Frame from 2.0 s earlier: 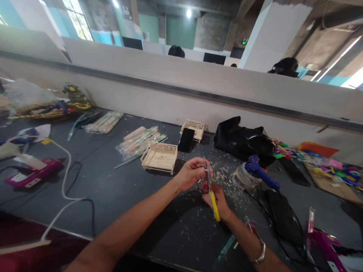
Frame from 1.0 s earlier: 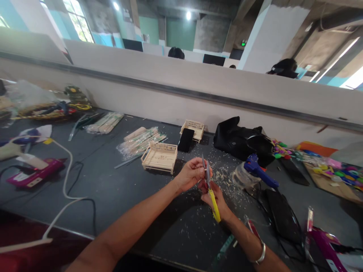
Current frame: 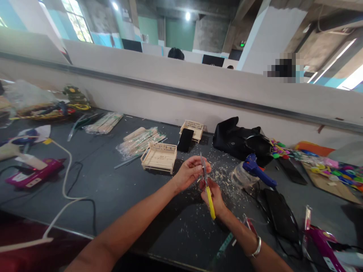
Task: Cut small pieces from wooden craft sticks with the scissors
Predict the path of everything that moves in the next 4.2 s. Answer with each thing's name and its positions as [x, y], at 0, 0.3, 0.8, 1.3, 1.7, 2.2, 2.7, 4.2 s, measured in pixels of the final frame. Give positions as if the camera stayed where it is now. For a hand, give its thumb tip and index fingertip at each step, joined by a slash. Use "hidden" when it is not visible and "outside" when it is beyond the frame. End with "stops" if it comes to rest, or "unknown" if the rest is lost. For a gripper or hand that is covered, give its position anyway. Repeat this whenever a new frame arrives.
left hand: [203, 168]/[204, 161] [205, 168]/[203, 163] [201, 168]/[204, 172] [203, 170]/[202, 175] [200, 168]/[200, 174] [201, 168]/[200, 175] [202, 166]/[199, 175] [200, 163]/[200, 165]

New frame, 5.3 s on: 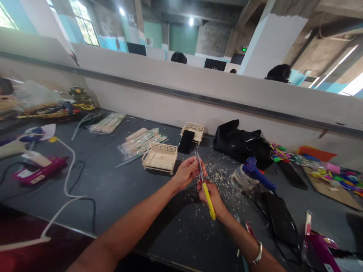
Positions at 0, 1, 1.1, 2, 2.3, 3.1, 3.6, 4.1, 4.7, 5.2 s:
small wooden craft stick piece: [198, 163] [200, 168] [200, 168] [199, 163] [196, 162] [198, 170] [193, 167] [194, 167] [191, 166] [190, 169]
left hand: [200, 161]/[201, 163] [200, 168]/[200, 174] [201, 168]/[200, 174] [201, 163]/[203, 156] [199, 159]/[200, 157] [197, 168]/[198, 167] [195, 166]/[194, 165] stops
right hand: [199, 194]/[198, 189] [201, 198]/[199, 192] [202, 198]/[199, 192] [200, 196]/[200, 193] [200, 192]/[199, 190] [205, 187]/[205, 185] [205, 187]/[205, 185] [207, 188]/[205, 183] [208, 188]/[206, 182] [210, 187]/[207, 181]

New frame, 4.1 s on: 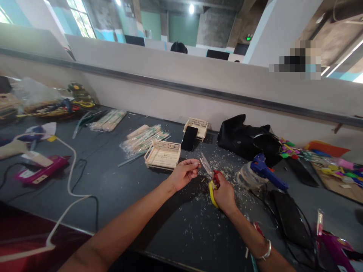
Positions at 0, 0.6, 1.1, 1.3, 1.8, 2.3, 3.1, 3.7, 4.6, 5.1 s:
small wooden craft stick piece: [199, 165] [196, 164] [195, 167] [196, 168] [195, 168] [195, 165] [193, 164] stops
left hand: [201, 164]/[198, 164] [200, 165]/[198, 163] [200, 167]/[197, 164] [200, 168]/[198, 165] [200, 169]/[197, 164] [200, 168]/[196, 163] [199, 164]/[195, 160] [200, 166]/[194, 161] stops

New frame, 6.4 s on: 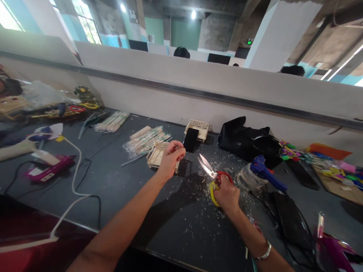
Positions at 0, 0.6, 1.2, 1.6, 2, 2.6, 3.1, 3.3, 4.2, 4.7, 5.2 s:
small wooden craft stick piece: [183, 148] [171, 144] [204, 169] [202, 164] [201, 162] [198, 161] [199, 162] [198, 163] [197, 167] stops
left hand: [185, 151]/[182, 149] [171, 146]/[172, 147] [209, 167]/[204, 173] [203, 165]/[203, 164] [201, 164]/[200, 160] [201, 163]/[200, 161] [201, 163]/[198, 162] [200, 163]/[197, 162] [202, 169]/[199, 166] [203, 169]/[198, 168] [201, 166]/[199, 165]

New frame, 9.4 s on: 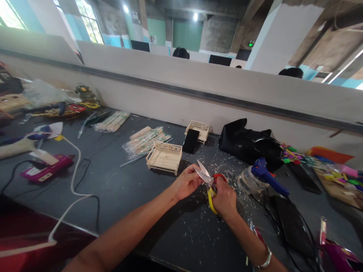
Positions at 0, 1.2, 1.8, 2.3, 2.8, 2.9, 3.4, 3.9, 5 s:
scissors with yellow and red handles: [211, 184] [213, 185] [211, 185] [213, 185] [221, 180] [221, 179] [221, 178] [220, 178] [211, 187]
small wooden craft stick piece: [198, 173] [197, 173] [199, 172] [201, 171] [202, 170] [200, 165] [166, 152] hidden [200, 166]
left hand: [205, 175]/[199, 173] [204, 177]/[199, 175] [204, 175]/[200, 172] [203, 172]/[200, 172] [204, 170]/[201, 172] [203, 166]/[200, 168] [165, 153]/[166, 155] [174, 153]/[177, 156] [201, 168]/[198, 167]
right hand: [214, 187]/[212, 186] [216, 187]/[214, 185] [214, 189]/[212, 187] [214, 187]/[212, 185] [217, 181]/[214, 183] [217, 181]/[214, 183] [215, 179]/[213, 179] [215, 180]/[212, 180] [210, 192]/[208, 181]

